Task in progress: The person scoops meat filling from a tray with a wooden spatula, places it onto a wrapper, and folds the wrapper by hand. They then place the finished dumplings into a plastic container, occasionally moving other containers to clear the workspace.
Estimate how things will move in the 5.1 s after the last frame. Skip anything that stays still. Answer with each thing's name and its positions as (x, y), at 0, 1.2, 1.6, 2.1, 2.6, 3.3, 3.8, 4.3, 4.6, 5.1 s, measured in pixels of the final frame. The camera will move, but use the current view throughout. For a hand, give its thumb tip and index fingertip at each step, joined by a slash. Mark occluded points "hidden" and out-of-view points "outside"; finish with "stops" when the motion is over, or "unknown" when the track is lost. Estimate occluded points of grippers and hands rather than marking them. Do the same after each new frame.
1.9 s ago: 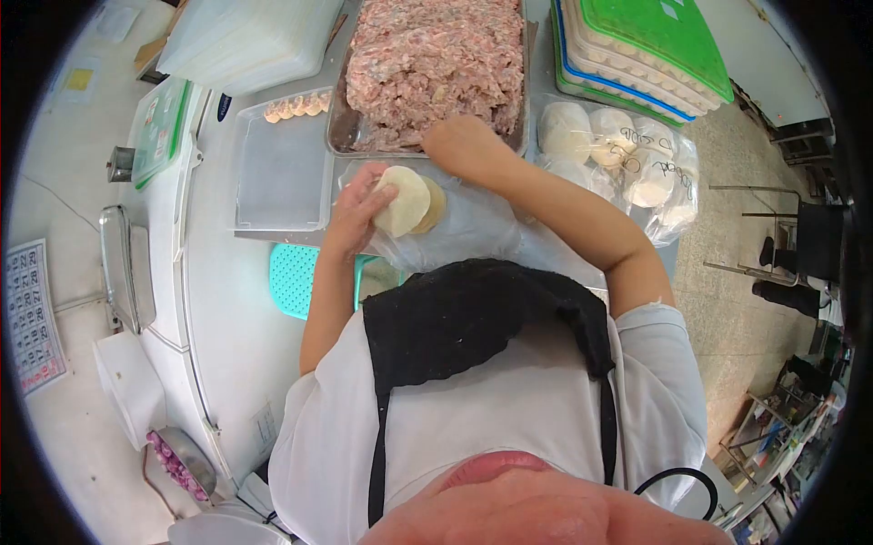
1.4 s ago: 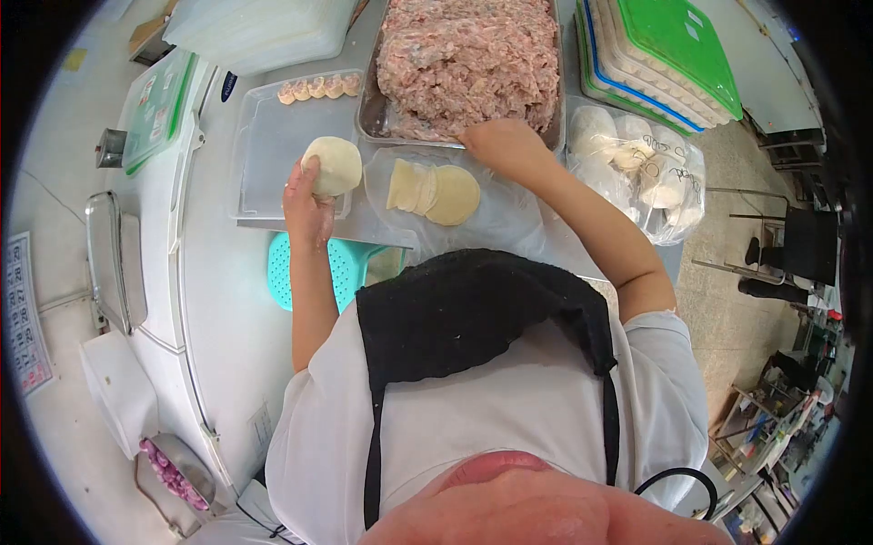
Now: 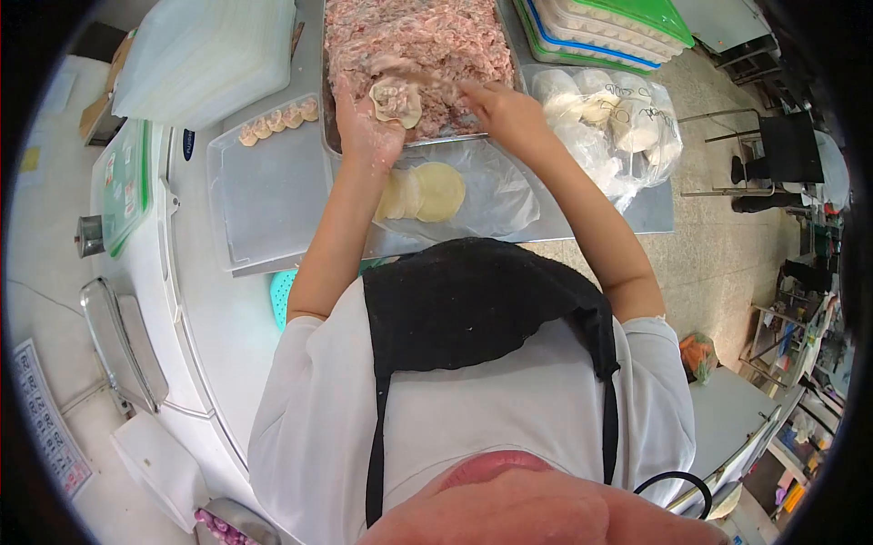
wooden spatula: (443, 82) (436, 114) (439, 100) (424, 112) (414, 97) (456, 99) (463, 114) (442, 130) (454, 109) (407, 110)
round dumpling wrapper: (394, 102) (396, 117) (388, 105) (389, 112) (372, 105) (227, 153) (237, 137) (238, 145) stops
left hand: (339, 74)/(384, 66) (433, 131)/(431, 101) (417, 107)/(389, 83) (413, 116)/(401, 85) (405, 111)/(389, 95) (235, 146)/(209, 141) (242, 138)/(220, 118) (275, 204)/(260, 182) (303, 226)/(278, 206) (366, 206)/(359, 190)
right hand: (477, 101)/(470, 84) (492, 118)/(476, 107) (474, 111)/(462, 94) (474, 117)/(461, 108) (472, 102)/(462, 79) (481, 111)/(483, 100) (484, 104)/(490, 107) (448, 127)/(467, 127) (464, 104)/(480, 110) (419, 98)/(438, 97)

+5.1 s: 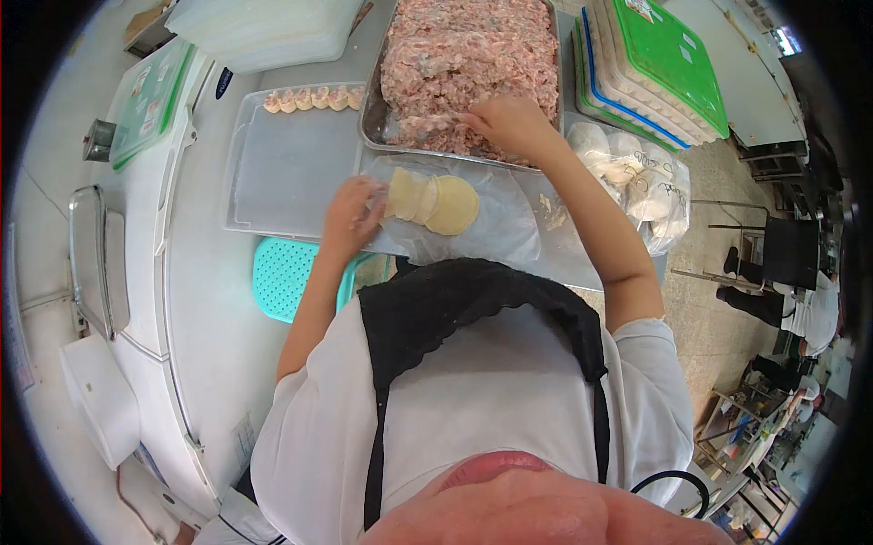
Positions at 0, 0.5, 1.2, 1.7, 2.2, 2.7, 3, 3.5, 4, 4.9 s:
wooden spatula: (450, 120) (450, 127) (471, 122) (522, 124) (484, 126) (517, 114) (497, 120) (472, 112) (462, 130) (517, 124)
round dumpling wrapper: hidden (412, 187) (450, 154) (449, 116) (433, 115) (435, 90) (438, 106) (429, 105) (429, 115) (293, 106)
round dumpling wrapper: hidden hidden (455, 162) (516, 206) stops
left hand: (382, 199)/(380, 182) (403, 183)/(408, 176) (440, 134)/(451, 130) (429, 88)/(446, 82) (391, 81)/(441, 83) (448, 70)/(456, 57) (484, 135)/(497, 95) (469, 119)/(451, 94) (458, 141)/(462, 109) (297, 111)/(286, 96)
right hand: (465, 113)/(482, 118) (459, 127)/(471, 138) (470, 138)/(471, 144) (523, 147)/(518, 153) (518, 156)/(521, 146) (549, 135)/(541, 121) (546, 149)/(532, 141) (516, 133)/(514, 121) (512, 148)/(504, 134) (529, 140)/(531, 128)

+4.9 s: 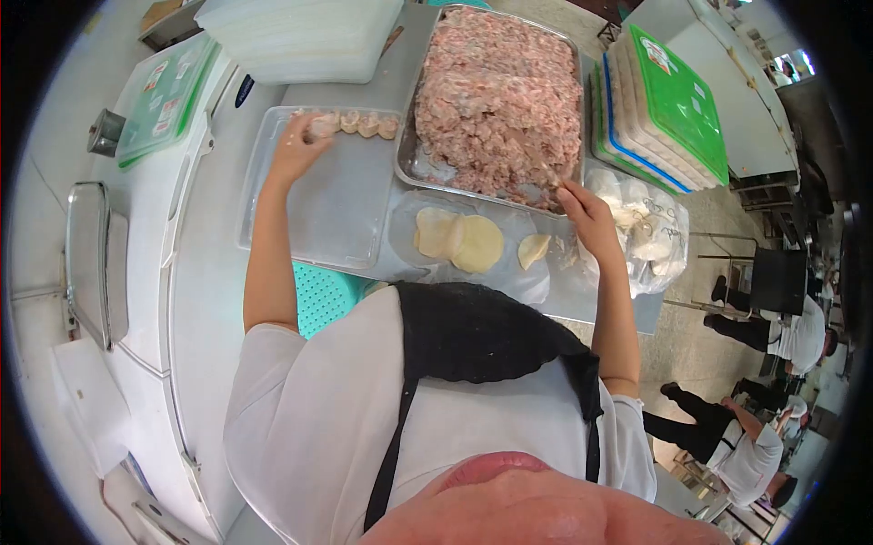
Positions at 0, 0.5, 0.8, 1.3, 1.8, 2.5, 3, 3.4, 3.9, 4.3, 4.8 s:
wooden spatula: (550, 174) (533, 172) (520, 169) (516, 167) (567, 193) (533, 202) (553, 204) (529, 170) (506, 187) (509, 162) (519, 154)
round dumpling wrapper: (321, 127) (284, 122) (291, 118) (295, 117) stops
round dumpling wrapper: (533, 249) (533, 249) (533, 249) (533, 249) (533, 249) (533, 249) (541, 245) (522, 245) (391, 191) (436, 151) (471, 144)
left hand: (331, 134)/(319, 117) (289, 124)/(275, 91) (287, 125)/(274, 94) (290, 122)/(278, 92) (305, 127)/(302, 99) (456, 244)/(453, 222) (530, 249)/(534, 244) (523, 223)/(516, 227) (382, 170)/(394, 162) (420, 129)/(436, 122) (441, 99)/(478, 111)
right hand: (561, 191)/(561, 179) (544, 185)/(542, 180) (533, 186)/(532, 179) (528, 185)/(529, 180) (575, 184)/(588, 194) (556, 203)/(563, 204) (580, 201)/(584, 202) (546, 177)/(553, 179) (519, 193)/(531, 193) (535, 179)/(530, 180) (551, 181)/(551, 168)

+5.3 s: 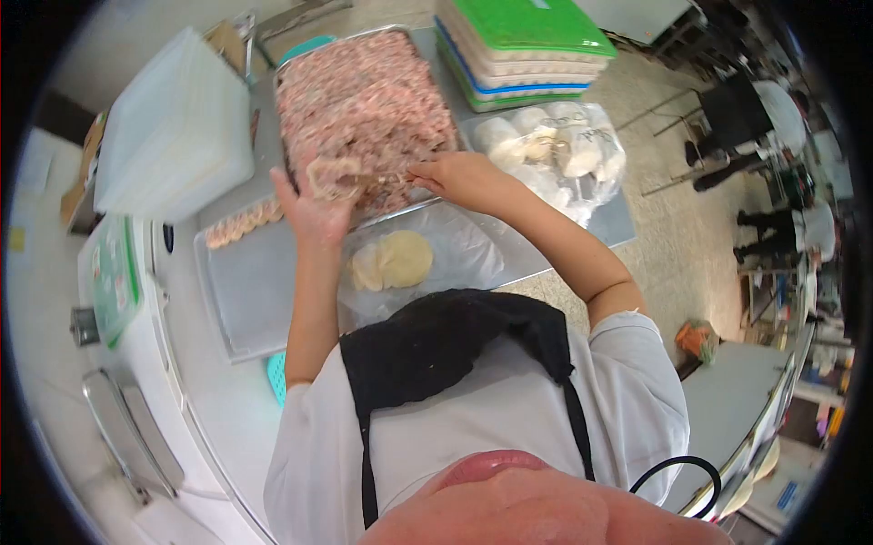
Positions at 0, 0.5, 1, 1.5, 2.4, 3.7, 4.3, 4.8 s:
wooden spatula: (382, 178) (430, 159) (408, 182) (370, 213) (412, 161) (427, 141) (318, 237) (366, 216)
round dumpling wrapper: (334, 178) (352, 162) (347, 181) (340, 200) (371, 174) (351, 183) (274, 241) (232, 255)
left hand: (276, 166)/(323, 143) (368, 171)/(365, 135) (371, 195)/(366, 169) (368, 211)/(364, 187) (406, 181)/(394, 167) (377, 183)/(361, 154) (301, 246)/(285, 230) (246, 269)/(235, 246)
right hand: (424, 181)/(417, 170) (451, 158)/(447, 153) (445, 194)/(437, 180) (429, 219)/(413, 205) (453, 169)/(445, 160) (476, 148)/(469, 136) (364, 234)/(360, 215) (386, 229)/(387, 205)

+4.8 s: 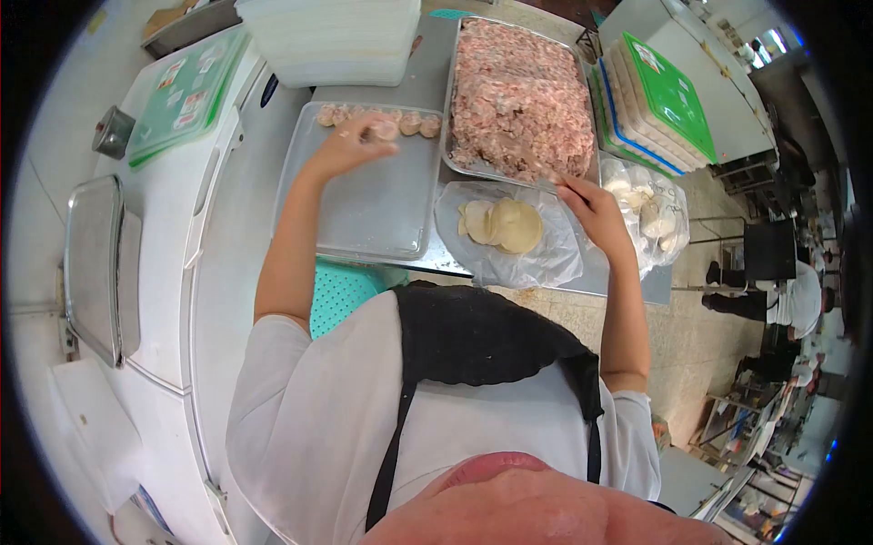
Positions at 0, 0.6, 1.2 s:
wooden spatula: (546, 170) (573, 204) (574, 178)
round dumpling wrapper: (383, 129) (314, 113) (331, 109)
left hand: (394, 149)/(390, 123) (315, 109)/(310, 86) (342, 101)/(342, 88)
right hand: (562, 188)/(564, 172) (581, 226)/(578, 217) (594, 194)/(600, 200)

